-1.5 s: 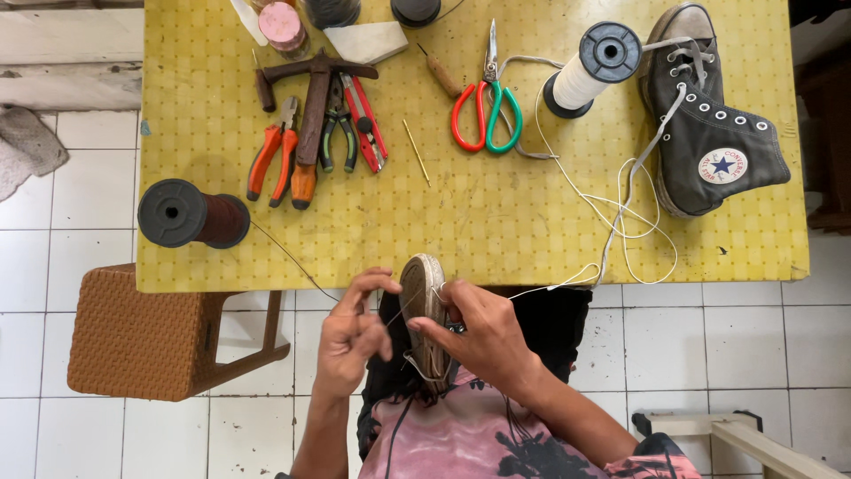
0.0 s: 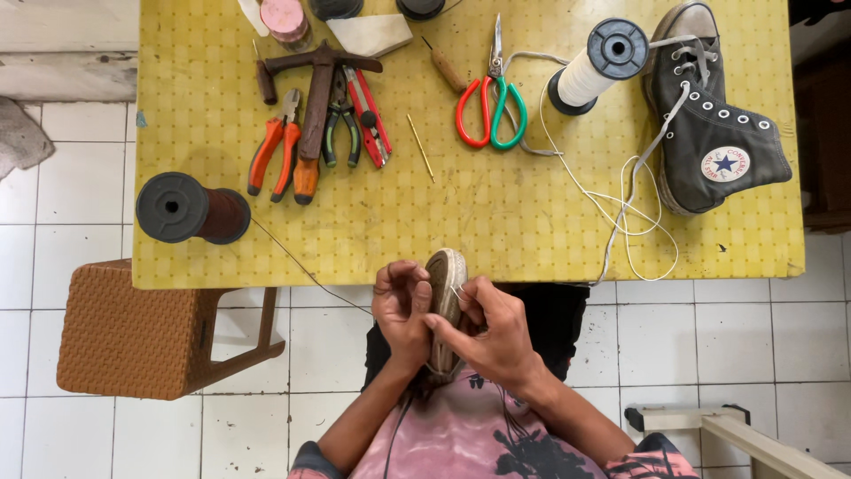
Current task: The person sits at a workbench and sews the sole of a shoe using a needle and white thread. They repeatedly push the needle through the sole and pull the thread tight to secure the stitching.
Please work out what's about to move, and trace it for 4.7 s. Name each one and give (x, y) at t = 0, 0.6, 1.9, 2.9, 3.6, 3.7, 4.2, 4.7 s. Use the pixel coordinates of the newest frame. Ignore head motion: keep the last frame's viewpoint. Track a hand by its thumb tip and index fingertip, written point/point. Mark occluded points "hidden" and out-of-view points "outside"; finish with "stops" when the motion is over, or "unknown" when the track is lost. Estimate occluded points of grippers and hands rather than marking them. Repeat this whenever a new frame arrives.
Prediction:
stitching awl: hidden (456, 296) hidden (483, 288) (475, 284) (478, 283) (489, 276) (491, 275)
white thread: (585, 282) (592, 277) (506, 268) (580, 267) stops
dark brown thread: (316, 281) (312, 255) (320, 271) (317, 270) stops
left hand: (426, 280)/(414, 269) (415, 291)/(420, 272) (454, 311)/(419, 237) (459, 308)/(427, 235) (467, 302)/(436, 239) (467, 299)/(436, 236) stops
right hand: (432, 316)/(464, 313) (417, 308)/(456, 310) (551, 264)/(524, 258) (475, 287)/(458, 281) (474, 286)/(471, 287) (476, 282)/(454, 263) (473, 278)/(450, 273) (464, 277)/(449, 272)

